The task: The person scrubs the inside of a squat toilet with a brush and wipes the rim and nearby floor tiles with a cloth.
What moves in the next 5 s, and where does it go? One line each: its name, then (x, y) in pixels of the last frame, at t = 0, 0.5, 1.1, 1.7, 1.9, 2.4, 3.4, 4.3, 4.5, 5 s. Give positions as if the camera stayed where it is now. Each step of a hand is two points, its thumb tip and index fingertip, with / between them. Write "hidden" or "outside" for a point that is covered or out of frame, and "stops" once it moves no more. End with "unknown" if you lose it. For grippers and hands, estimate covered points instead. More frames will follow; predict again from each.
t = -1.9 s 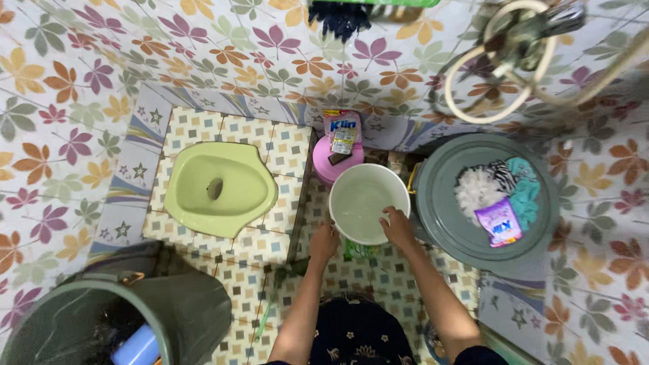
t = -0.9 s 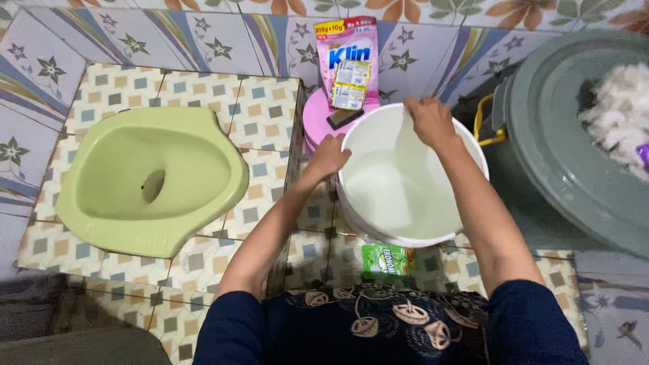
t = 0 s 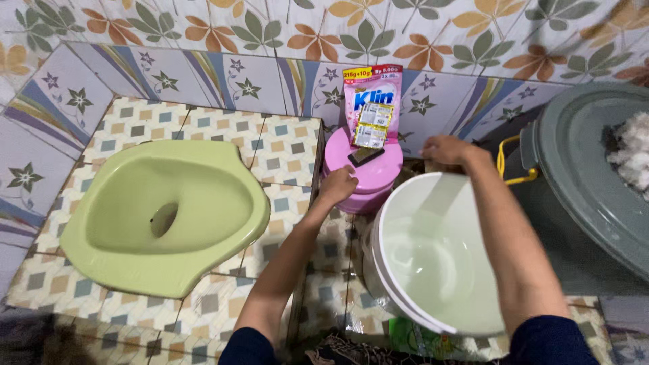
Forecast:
pink lidded container: (362, 170) (362, 170) (368, 166) (365, 161) (360, 161) (372, 143) (259, 188) (181, 286) outside outside
pink Klin detergent pouch with yellow sachets: (372, 105) (376, 104) (378, 108) (385, 104) (391, 103) (405, 67) (284, 133) (200, 207) (150, 286) outside
dark rectangular scrub brush: (365, 155) (365, 155) (366, 164) (370, 157) (375, 155) (383, 138) (256, 198) (192, 324) outside outside
left hand: (357, 180)/(355, 176) (369, 164)/(356, 146) (370, 164)/(334, 164) (367, 158)/(334, 170) (367, 156)/(338, 160) (365, 137)/(342, 140) (233, 197)/(218, 195) (158, 335)/(133, 320) outside outside
right hand: (423, 159)/(425, 149) (381, 119)/(419, 92) (384, 124)/(391, 118) (389, 125)/(393, 122) (396, 123)/(397, 123) (407, 101)/(404, 101) (296, 152)/(293, 147) (224, 234)/(211, 218) (176, 328)/(158, 310) outside

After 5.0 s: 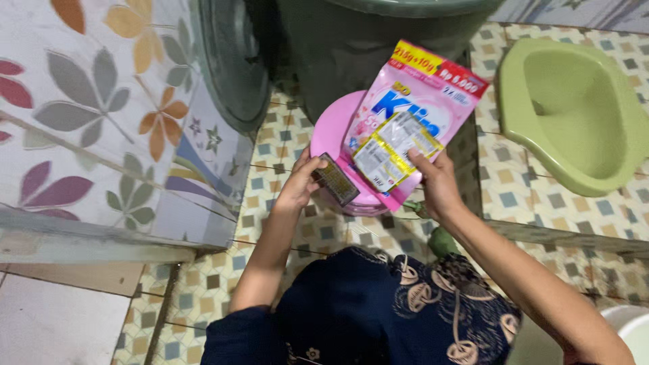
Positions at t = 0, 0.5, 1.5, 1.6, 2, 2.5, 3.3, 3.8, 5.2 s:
white plastic bucket: (621, 340) (621, 340) (621, 340) (621, 340) (621, 340) (621, 340) outside outside outside
pink lidded container: (355, 152) (290, 150) (315, 161) (315, 162) (301, 147) (301, 147) (301, 147) hidden hidden
pink Klin detergent pouch with yellow sachets: (411, 124) (329, 129) (288, 138) (286, 137) (282, 136) (266, 111) (266, 111) hidden hidden
dark rectangular scrub brush: (335, 179) (275, 177) (275, 165) (275, 166) (273, 156) (259, 136) hidden hidden hidden
green dish soap pouch: (454, 348) (454, 348) (454, 348) (454, 348) (454, 348) (454, 348) (454, 348) (454, 348) outside
dark green scouring pad: (442, 241) (442, 241) (442, 241) (442, 241) (442, 241) (442, 241) (442, 241) (442, 241) (500, 280)
left hand: (323, 162)/(322, 143) (272, 164)/(270, 149) (297, 190)/(288, 170) (302, 190)/(292, 170) (302, 177)/(296, 165) (353, 110)/(352, 103) (620, 307)/outside outside (490, 275)/(499, 278)
right hand: (414, 152)/(411, 140) (333, 143)/(331, 138) (296, 120)/(291, 112) (290, 119)/(287, 112) (284, 116)/(284, 95) (359, 125)/(360, 107) outside outside outside

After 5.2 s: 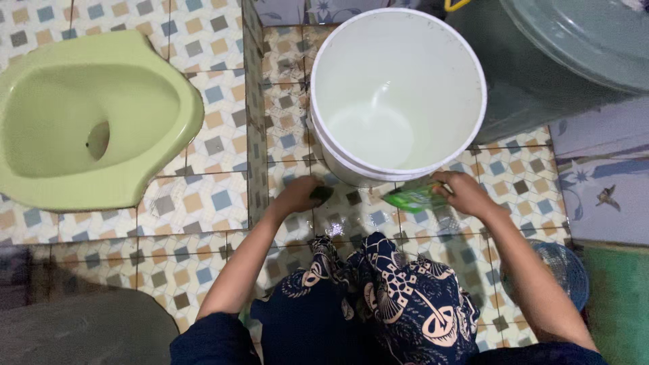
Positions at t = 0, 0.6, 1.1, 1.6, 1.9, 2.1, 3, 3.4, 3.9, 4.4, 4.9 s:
green dish soap pouch: (416, 197) (615, 249) outside (627, 291) stops
dark green scouring pad: (320, 193) (467, 224) (609, 212) (645, 135) (633, 106) (639, 109) (643, 115) (639, 112) (632, 112) (633, 114) (643, 116)
left hand: (318, 198)/(319, 188) (454, 222)/(456, 218) (602, 201)/(620, 180) (595, 131)/(613, 109) (578, 110)/(595, 85) (592, 105)/(604, 81) (599, 111)/(613, 86) (598, 111)/(611, 89) (597, 113)/(608, 89) (594, 115)/(609, 89) (599, 115)/(614, 90)
right hand: (435, 190)/(432, 185) (642, 256)/outside outside (507, 195)/(512, 185) (455, 156)/(457, 146) (445, 149)/(448, 141) (574, 229)/(576, 225) (481, 187)/(481, 170) (466, 181)/(460, 168) (454, 198)/(451, 192) (558, 224)/(558, 217)

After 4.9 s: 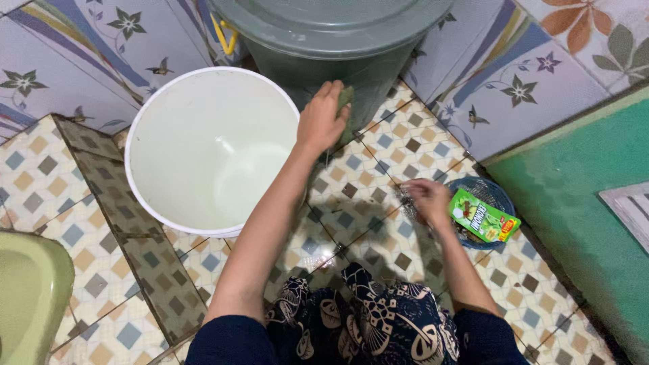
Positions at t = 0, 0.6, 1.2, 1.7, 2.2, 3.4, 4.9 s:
green dish soap pouch: (483, 216) (483, 216) (524, 270) outside outside outside outside
dark green scouring pad: (345, 109) (395, 125) (538, 207) (646, 310) outside (585, 332) outside
small blue plastic basket: (479, 212) (479, 212) (519, 264) outside outside outside outside
left hand: (345, 109)/(341, 85) (408, 121)/(405, 102) (575, 212)/(579, 194) outside outside (637, 318)/(637, 306) outside
right hand: (411, 189)/(409, 183) (497, 239)/(511, 235) (495, 289)/(494, 275) outside outside (627, 328)/(608, 329) outside

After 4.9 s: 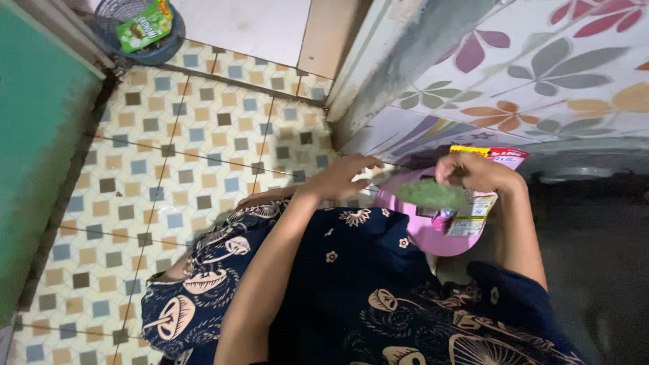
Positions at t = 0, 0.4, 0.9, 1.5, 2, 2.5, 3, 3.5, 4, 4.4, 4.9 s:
dark green scouring pad: (430, 195) (383, 293) stops
left hand: (367, 184)/(379, 167) (359, 178)/(368, 162) (23, 322)/outside outside outside outside outside outside outside outside outside
right hand: (449, 183)/(439, 178) (456, 198)/(455, 194) (78, 292)/(62, 283) outside outside outside outside outside outside outside outside

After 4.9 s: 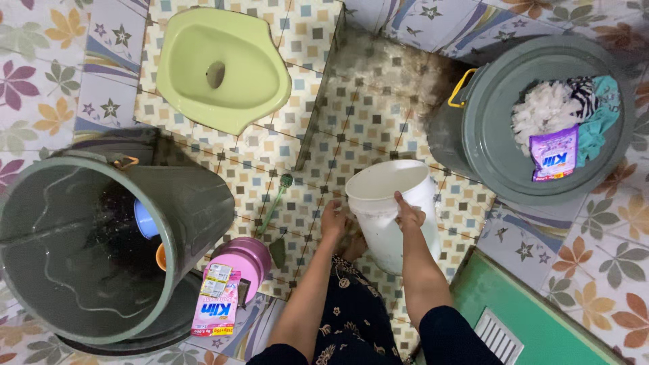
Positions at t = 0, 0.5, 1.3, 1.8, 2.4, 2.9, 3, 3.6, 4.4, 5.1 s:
white plastic bucket: (393, 211) (396, 226) (400, 182) (402, 174) (376, 156) (408, 177) (418, 170) (428, 134) (477, 122) (555, 107)
bundle of white, striped and teal cloths with purple pouch: (564, 122) (564, 122) (564, 122) (564, 122) (564, 122) (564, 122) (564, 122) (518, 135) (528, 148) outside
left hand: (345, 210)/(340, 203) (339, 210)/(334, 199) (308, 166)/(309, 168) (308, 153)/(307, 152) (333, 177)/(309, 172) (360, 210)/(344, 190) (367, 206)/(348, 184) (391, 192)/(367, 170) (427, 181)/(405, 158) (492, 166)/(453, 141)
right hand: (395, 189)/(405, 204) (388, 193)/(404, 208) (367, 152)/(401, 160) (373, 146)/(406, 156) (414, 199)/(419, 196) (444, 224)/(442, 217) (457, 214)/(454, 208) (493, 139)/(528, 133) (510, 153)/(521, 150) (569, 162)/(574, 145)

